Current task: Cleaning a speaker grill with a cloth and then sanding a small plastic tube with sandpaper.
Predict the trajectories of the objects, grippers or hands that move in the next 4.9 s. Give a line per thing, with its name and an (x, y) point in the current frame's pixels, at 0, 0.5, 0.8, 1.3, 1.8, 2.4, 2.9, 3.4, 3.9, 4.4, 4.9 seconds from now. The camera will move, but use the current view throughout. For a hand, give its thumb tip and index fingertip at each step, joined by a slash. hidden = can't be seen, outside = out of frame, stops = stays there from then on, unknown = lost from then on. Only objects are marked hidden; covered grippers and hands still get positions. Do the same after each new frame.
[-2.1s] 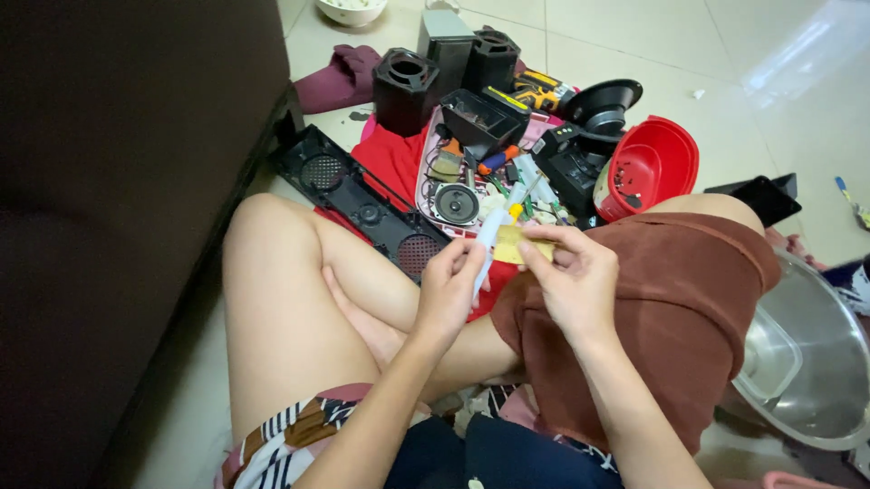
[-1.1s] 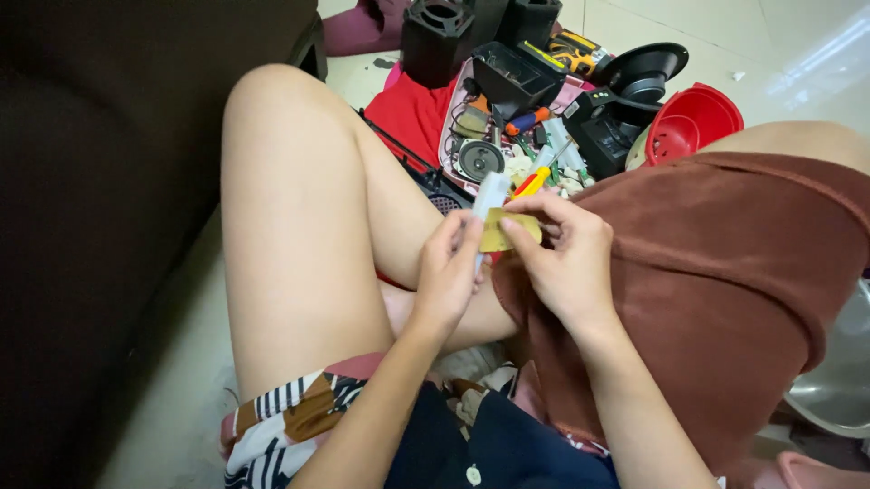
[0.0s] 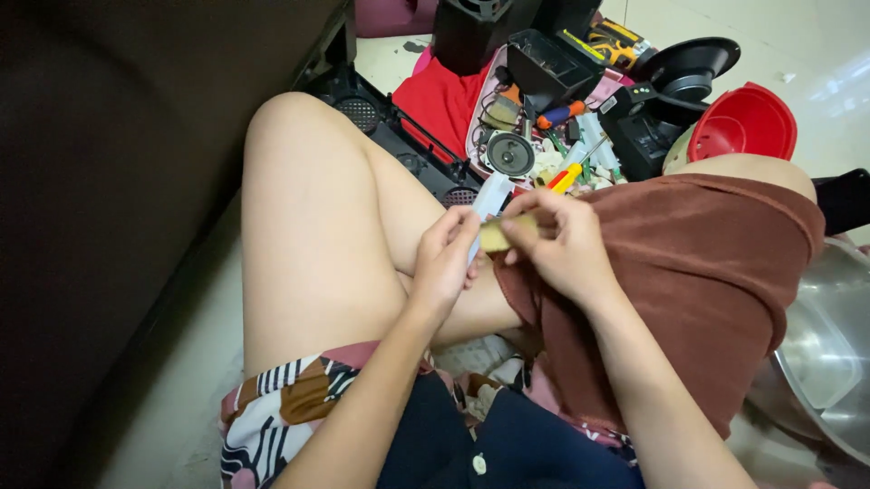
pale blue plastic tube piece: (483, 217) (478, 212) (484, 218) (471, 211) (481, 209) (481, 207) (474, 210) (462, 212) (493, 226) (473, 203) (502, 228)
yellow sandpaper piece: (506, 235) (496, 248) (515, 219) (495, 243) (497, 233) (503, 229) (495, 241) (492, 242) (531, 203) (531, 200) (535, 208)
left hand: (470, 216)/(485, 221) (473, 217)/(489, 213) (479, 222)/(490, 220) (470, 213)/(478, 211) (479, 212)/(483, 220) (478, 211)/(487, 216) (469, 214)/(476, 218) (452, 210)/(462, 214) (487, 220)/(494, 228) (462, 203)/(474, 208) (489, 215)/(494, 253)
right hand: (507, 225)/(504, 209) (487, 245)/(487, 231) (518, 207)/(525, 199) (491, 233)/(496, 223) (490, 246)/(499, 234) (498, 225)/(496, 218) (492, 243)/(490, 233) (488, 244)/(489, 236) (532, 200)/(532, 199) (535, 195)/(536, 194) (523, 200)/(532, 199)

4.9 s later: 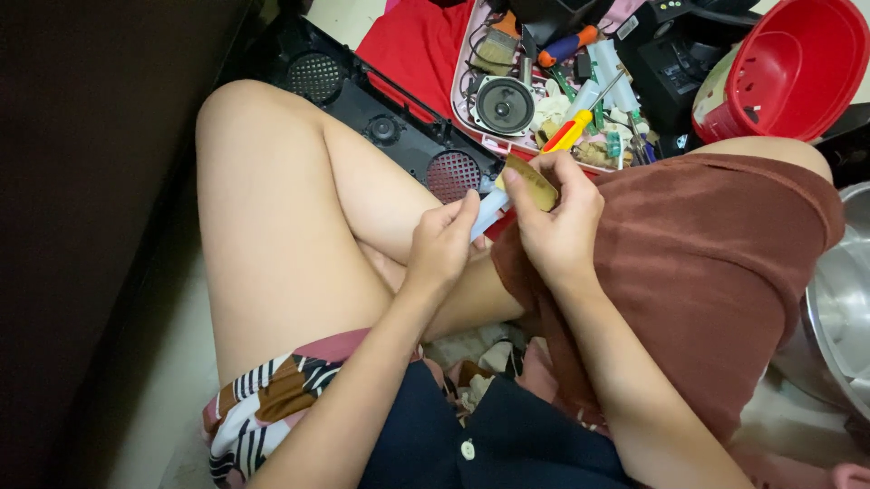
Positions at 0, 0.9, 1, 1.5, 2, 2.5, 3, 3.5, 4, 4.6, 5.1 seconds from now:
yellow sandpaper piece: (527, 183) (500, 197) (506, 190) (506, 182) (536, 168) (502, 188) (525, 170) (536, 170) (553, 163) (539, 166) (501, 187)
left hand: (478, 192)/(488, 234) (507, 213)/(491, 249) (512, 218)/(499, 248) (513, 222)/(501, 218) (456, 185)/(487, 200) (463, 190)/(482, 195) (462, 189)/(486, 198) (456, 193)/(484, 201) (481, 196)/(495, 207) (472, 177)/(489, 227) (473, 174)/(478, 236)
right hand: (512, 174)/(523, 172) (480, 205)/(488, 177) (480, 199)/(495, 168) (477, 182)/(501, 162) (523, 148)/(516, 166) (478, 184)/(517, 135) (514, 162)/(525, 142) (533, 152)/(515, 149) (549, 139)/(524, 156) (534, 149)/(524, 161) (476, 188)/(508, 153)

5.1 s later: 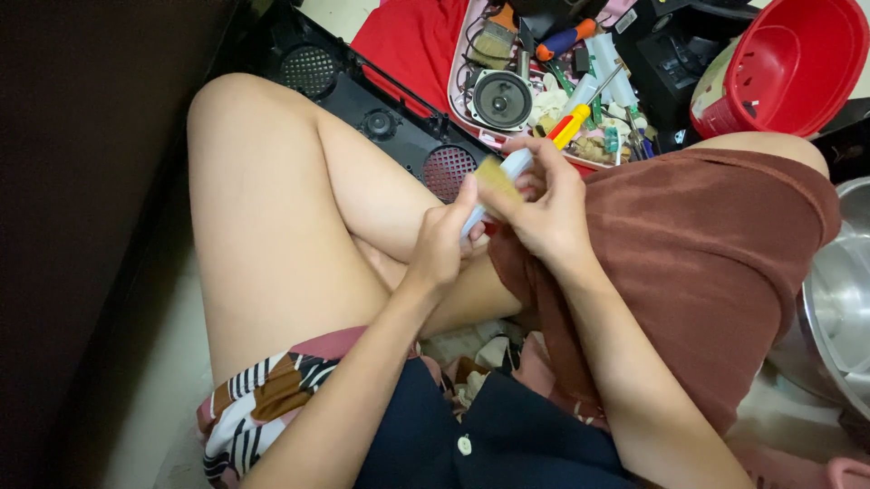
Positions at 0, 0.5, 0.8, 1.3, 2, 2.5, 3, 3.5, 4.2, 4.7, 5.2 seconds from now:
pale blue plastic tube piece: (493, 190) (493, 194) (490, 159) (482, 143) (504, 188) (497, 189) (500, 194) (503, 190) (499, 185) (495, 192) (501, 187)
yellow sandpaper piece: (498, 185) (517, 173) (547, 164) (498, 195) (528, 176) (518, 182) (524, 181) (532, 174) (529, 168) (525, 175) (495, 200)
left hand: (469, 172)/(474, 234) (468, 176)/(499, 212) (481, 182)/(487, 178) (479, 184)/(472, 160) (479, 202)/(486, 193) (473, 208)/(488, 238) (478, 213)/(492, 240) (474, 206)/(489, 237) (468, 194)/(488, 238) (437, 186)/(468, 227) (450, 189)/(475, 222)
right hand: (472, 186)/(504, 150) (511, 157)/(521, 157) (544, 135)/(541, 144) (477, 179)/(492, 181) (529, 155)/(549, 131) (511, 159)/(525, 124) (523, 154)/(530, 138) (538, 150)/(533, 137) (533, 141)/(540, 126) (533, 148)/(543, 146) (490, 179)/(537, 145)

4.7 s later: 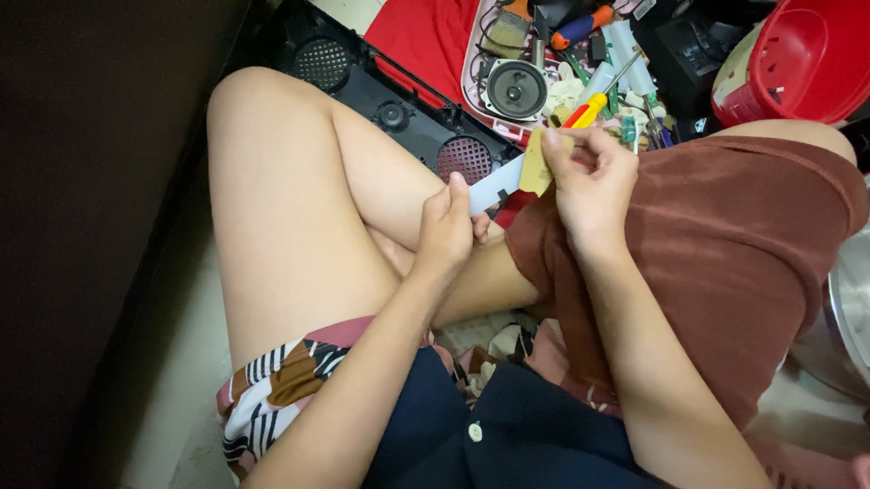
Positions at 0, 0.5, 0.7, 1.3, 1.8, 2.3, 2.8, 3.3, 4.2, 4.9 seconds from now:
pale blue plastic tube piece: (508, 179) (515, 174) (511, 184) (487, 165) (466, 156) (490, 168) (502, 194) (505, 198) (503, 193) (507, 207)
yellow sandpaper piece: (540, 162) (509, 187) (540, 163) (537, 162) (513, 180) (513, 168) (519, 162) (526, 163) (532, 163) (531, 173)
left hand: (450, 173)/(481, 214) (464, 176)/(488, 210) (456, 178)/(485, 212) (494, 166)/(481, 169) (469, 155)/(472, 160) (475, 170)/(495, 182) (490, 173)/(503, 206) (484, 174)/(496, 223) (488, 172)/(497, 221) (503, 176)/(504, 222)
right hand: (548, 134)/(558, 132) (504, 165)/(553, 131) (552, 133)/(556, 141) (549, 128)/(547, 137) (507, 158)/(523, 139) (505, 164)/(520, 161) (506, 153)/(519, 135) (523, 138)/(520, 154) (522, 139)/(520, 148) (524, 136)/(504, 133)

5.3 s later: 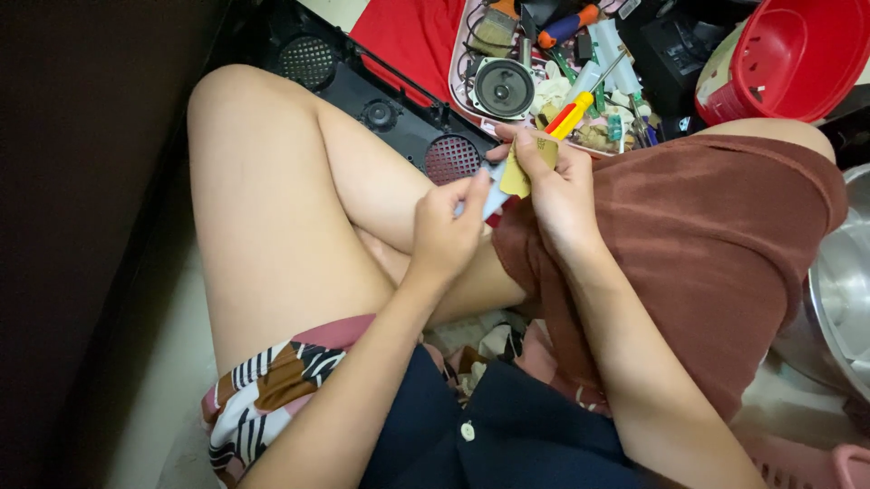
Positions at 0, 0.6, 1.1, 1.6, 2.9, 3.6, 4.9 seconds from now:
pale blue plastic tube piece: (495, 190) (495, 204) (497, 201) (449, 162) (464, 175) (480, 197) (471, 177)
yellow sandpaper piece: (526, 164) (514, 172) (520, 168) (573, 149) (496, 187) (512, 167) (507, 175)
left hand: (487, 169)/(482, 220) (488, 172)/(491, 220) (486, 175)/(489, 229) (429, 160)/(457, 177) (443, 171)/(461, 187) (472, 170)/(483, 197) (454, 160)/(469, 189)
right hand: (525, 130)/(501, 126) (508, 144)/(493, 130) (516, 136)/(497, 122) (565, 125)/(543, 110) (465, 177)/(479, 172) (493, 147)/(506, 149) (479, 156)/(497, 154)

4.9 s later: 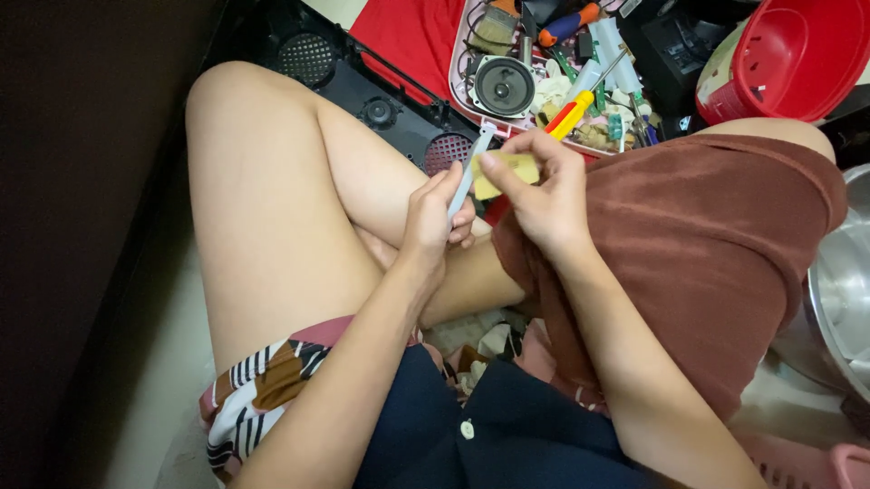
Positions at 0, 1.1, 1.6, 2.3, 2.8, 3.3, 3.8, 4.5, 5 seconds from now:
pale blue plastic tube piece: (469, 177) (478, 178) (476, 180) (480, 186) (477, 186) (466, 186) (449, 169) (448, 155) (446, 161)
yellow sandpaper piece: (504, 174) (529, 157) (518, 165) (514, 152) (511, 156) (489, 171) (473, 181) (484, 174) (479, 183)
left hand: (452, 160)/(468, 188) (467, 162)/(477, 196) (467, 158)/(477, 193) (477, 165)/(505, 191) (475, 165)/(503, 196) (457, 164)/(484, 189) (442, 149)/(474, 155) (455, 143)/(449, 130) (452, 151)/(445, 138)
right hand: (477, 155)/(494, 153) (518, 132)/(527, 138) (508, 142)/(512, 146) (511, 143)/(514, 135) (513, 143)/(526, 133) (485, 161)/(495, 151) (476, 180)/(483, 162) (469, 170)/(478, 155) (469, 184)/(471, 173)

